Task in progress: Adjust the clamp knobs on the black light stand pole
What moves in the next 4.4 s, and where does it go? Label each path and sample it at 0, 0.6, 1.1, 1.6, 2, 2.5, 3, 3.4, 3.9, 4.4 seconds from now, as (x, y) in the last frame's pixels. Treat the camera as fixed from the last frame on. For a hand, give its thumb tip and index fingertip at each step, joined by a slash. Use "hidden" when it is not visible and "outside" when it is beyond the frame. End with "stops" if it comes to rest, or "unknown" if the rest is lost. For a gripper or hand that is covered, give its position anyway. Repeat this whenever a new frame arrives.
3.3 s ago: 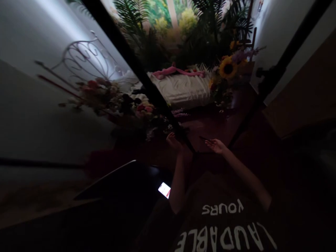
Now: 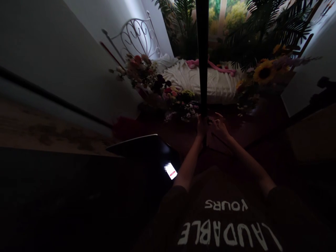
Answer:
black light stand pole: (321, 99) (321, 99) (321, 99) (321, 99) (321, 99) (327, 94) (322, 93) (322, 93) (321, 93) (327, 89)
left hand: (206, 116)/(204, 114) (206, 116)/(204, 113) (204, 116)/(204, 115) (205, 117)/(204, 113) (209, 132)/(203, 129) (269, 130)/(268, 125) (273, 132)/(273, 128) (272, 132)/(272, 128) (272, 132)/(272, 128) (276, 132)/(274, 128)
right hand: (212, 121)/(215, 114) (212, 120)/(213, 120) (212, 122)/(212, 121) (214, 119)/(213, 124) (238, 136)/(237, 137) (286, 140)/(278, 144) (279, 134)/(272, 140) (274, 138)/(278, 140) (294, 135)/(288, 135) (303, 90)/(323, 73)

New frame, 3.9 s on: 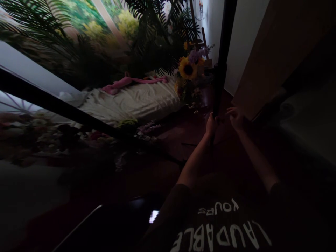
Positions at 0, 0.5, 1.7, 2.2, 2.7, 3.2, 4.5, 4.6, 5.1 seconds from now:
black light stand pole: (87, 120) (87, 120) (87, 120) (87, 120) (87, 120) (87, 120) (94, 109) (96, 108) (99, 107)
black light stand pole: (220, 74) (221, 69) (221, 74) (220, 75) (220, 75) (219, 89) stops
left hand: (217, 116)/(216, 113) (219, 115)/(216, 112) (219, 115)/(216, 111) (218, 116)/(216, 112) (215, 119)/(214, 116) (152, 155)/(159, 151) (151, 141)/(151, 140) (152, 141)/(151, 140) unknown
right hand: (229, 111)/(226, 112) (207, 77)/(209, 59) (221, 122)/(224, 113) (222, 118)/(221, 117) (223, 120)/(224, 117) (201, 140)/(200, 137) (160, 146)/(165, 140) (160, 145)/(162, 140) (129, 149)/(141, 145)

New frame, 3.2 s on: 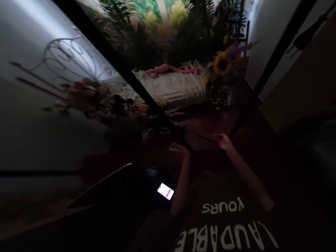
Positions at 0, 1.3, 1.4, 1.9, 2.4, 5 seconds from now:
left hand: (175, 137)/(180, 136) (177, 125)/(176, 125) (177, 125)/(176, 125) unknown
right hand: (219, 137)/(219, 134) (184, 131)/(188, 128) (184, 131)/(186, 126) (160, 126)/(169, 126) (143, 100)/(147, 99) (183, 126)/(187, 131)

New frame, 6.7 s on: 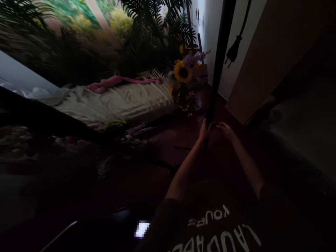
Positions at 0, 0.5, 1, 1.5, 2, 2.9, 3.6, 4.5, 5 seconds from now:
black light stand pole: (66, 126) (66, 126) (66, 126) (66, 126) (66, 126) (66, 126) (66, 126) (52, 123) (54, 119)
black light stand pole: (217, 77) (216, 77) (216, 76) (216, 80) (216, 80) (215, 84) (217, 88) stops
left hand: (212, 123)/(210, 121) (211, 124)/(209, 119) (212, 124)/(209, 119) (211, 123)/(209, 119) (211, 123)/(210, 119) (211, 123)/(210, 119) (203, 139)/(203, 138) unknown
right hand: (216, 125)/(218, 125) (208, 122)/(209, 118) (200, 105)/(204, 113) (201, 92)/(204, 100) (210, 116)/(213, 110) (216, 122)/(216, 121) (215, 126)/(218, 127) (157, 145)/(156, 149) (150, 144)/(160, 146)

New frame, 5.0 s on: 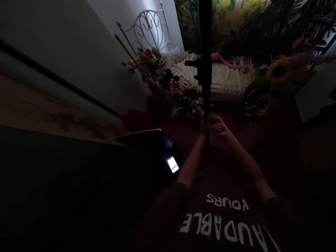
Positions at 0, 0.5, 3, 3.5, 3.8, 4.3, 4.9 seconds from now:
black light stand pole: (328, 112) (328, 112) (328, 112) (328, 112) (328, 112) (328, 112) outside
left hand: (208, 116)/(207, 116) (209, 116)/(208, 115) (209, 116)/(208, 115) (208, 116)/(208, 115) (206, 117)/(206, 114) (229, 136)/(227, 135) (278, 139)/(279, 135)
right hand: (215, 118)/(220, 124) (213, 119)/(216, 120) (215, 120)/(215, 121) (219, 123)/(217, 119) (221, 123)/(221, 119) (264, 147)/(264, 148) (284, 143)/(278, 146)

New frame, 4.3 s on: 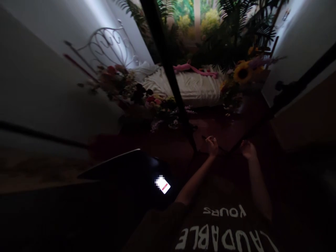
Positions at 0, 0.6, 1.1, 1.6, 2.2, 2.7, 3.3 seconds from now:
black light stand pole: (286, 96) (290, 91) (294, 89) (293, 91) (297, 88) (292, 91) (292, 91)
left hand: (214, 138)/(212, 137) (255, 130)/(255, 126) (255, 130)/(255, 127) (255, 130)/(256, 127) (257, 130)/(255, 126) (257, 129)/(254, 119) (255, 131)/(254, 127)
right hand: (246, 140)/(246, 141) (260, 133)/(257, 136) (260, 136)/(262, 136) (284, 101)/(299, 88) (267, 101)/(273, 88) (254, 119)/(258, 110) (258, 140)/(262, 131)

